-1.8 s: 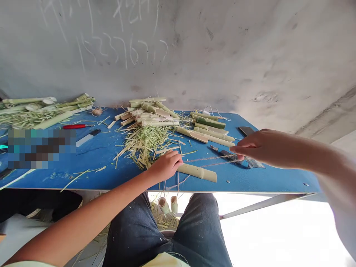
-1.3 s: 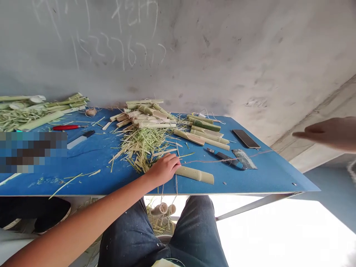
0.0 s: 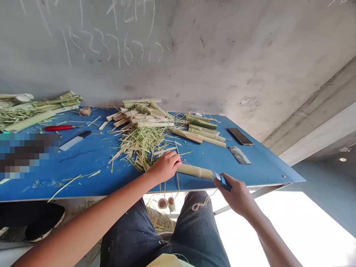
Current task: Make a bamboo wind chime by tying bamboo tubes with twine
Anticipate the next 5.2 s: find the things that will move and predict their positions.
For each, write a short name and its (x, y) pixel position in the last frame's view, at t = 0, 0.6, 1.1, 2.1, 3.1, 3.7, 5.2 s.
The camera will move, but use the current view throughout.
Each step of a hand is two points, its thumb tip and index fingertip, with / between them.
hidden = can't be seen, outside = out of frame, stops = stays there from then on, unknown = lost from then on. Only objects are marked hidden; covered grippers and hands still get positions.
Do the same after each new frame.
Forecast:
blue and black utility knife: (224, 181) (234, 174) (239, 171) (228, 181) (231, 169) (225, 157) (218, 165)
long twine strand: (199, 205) (213, 200) (207, 193) (211, 178) (211, 183) (212, 176) (195, 183)
left hand: (179, 161)/(179, 165) (209, 171)/(213, 165) (214, 164)/(211, 166) (208, 149)/(211, 163) (212, 156)/(211, 166) (216, 157)/(209, 169) (206, 155)/(206, 159)
right hand: (213, 179)/(219, 187) (218, 164)/(223, 174) (227, 168)/(234, 173) (223, 180)/(227, 182) (230, 168)/(231, 172) (225, 157)/(229, 160) (217, 166)/(218, 170)

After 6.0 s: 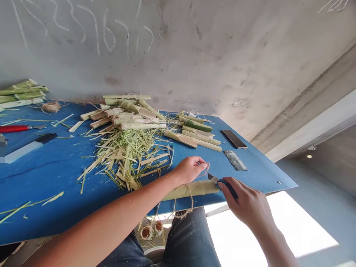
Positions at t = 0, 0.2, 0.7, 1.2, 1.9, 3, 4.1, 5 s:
blue and black utility knife: (227, 186) (222, 186) (220, 183) (222, 188) (220, 185) hidden (225, 167) (225, 167)
long twine strand: (191, 200) (192, 200) (191, 202) (192, 209) (189, 207) (187, 210) (176, 212) (176, 212)
short twine offcut: hidden hidden hidden hidden hidden hidden (199, 166) outside
left hand: (207, 165)/(208, 169) (207, 167)/(208, 171) (201, 168)/(203, 177) (198, 165)/(190, 168) (193, 169)/(191, 174) (193, 168)/(191, 170) (191, 151)/(191, 162) outside
right hand: (220, 184)/(221, 182) (217, 184)/(218, 182) (217, 177)/(215, 177) (216, 184)/(216, 181) (217, 182)/(216, 183) unknown

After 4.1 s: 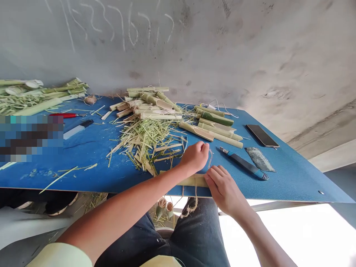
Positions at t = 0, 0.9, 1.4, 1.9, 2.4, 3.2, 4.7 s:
long twine strand: (195, 200) (195, 200) (195, 200) (195, 200) (195, 200) (179, 202) (177, 204)
short twine offcut: (211, 156) (57, 145) outside stops
left hand: (205, 143)/(204, 153) (52, 145)/(54, 140) unknown

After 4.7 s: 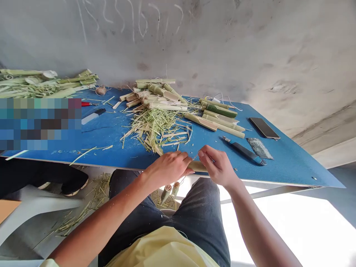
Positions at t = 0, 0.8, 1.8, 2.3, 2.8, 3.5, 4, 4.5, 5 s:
left hand: (191, 172)/(189, 164) (189, 170)/(187, 162) (192, 155)/(192, 166) (190, 166)/(189, 161) (181, 162)/(185, 160) (182, 162)/(185, 163) (184, 163)/(185, 168) (179, 158)/(181, 162) (181, 158)/(181, 164)
right hand: (199, 153)/(204, 163) (195, 156)/(202, 167) (195, 157)/(199, 167) (194, 160)/(196, 168) (186, 159)/(186, 162) (187, 162)/(185, 166) (188, 160)/(188, 168) (188, 161)/(186, 160) (183, 162)/(183, 166)

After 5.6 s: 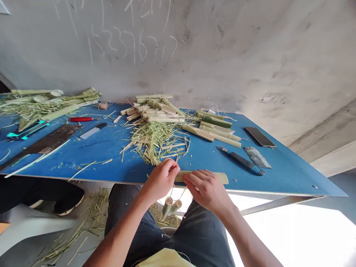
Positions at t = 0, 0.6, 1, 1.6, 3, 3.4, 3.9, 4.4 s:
left hand: (178, 168)/(179, 173) (178, 168)/(180, 171) (177, 166)/(177, 170) (177, 165)/(176, 169) (174, 160)/(173, 166) stops
right hand: (185, 180)/(183, 181) (181, 174)/(183, 179) (190, 177)/(187, 180) (189, 178)/(187, 173) (189, 179)/(186, 181) (188, 182)/(185, 182) (191, 184)/(181, 179) (192, 185)/(187, 176)

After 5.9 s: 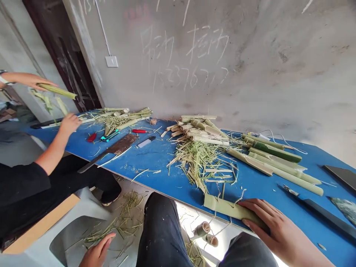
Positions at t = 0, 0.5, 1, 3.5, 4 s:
split bamboo half-tube: (235, 211) (233, 218) (261, 218) (250, 196) (250, 198)
long twine strand: (230, 219) (230, 219) (244, 232) (256, 190) (256, 190)
small bamboo chime tube: (211, 240) (212, 252) (213, 265) hidden hidden
left hand: (112, 237)/(118, 234) (216, 254)/(218, 230) outside unknown
right hand: (242, 217)/(236, 203) (238, 224)/(236, 209) (258, 217)/(251, 205) (245, 206)/(251, 190) (247, 203)/(256, 196)

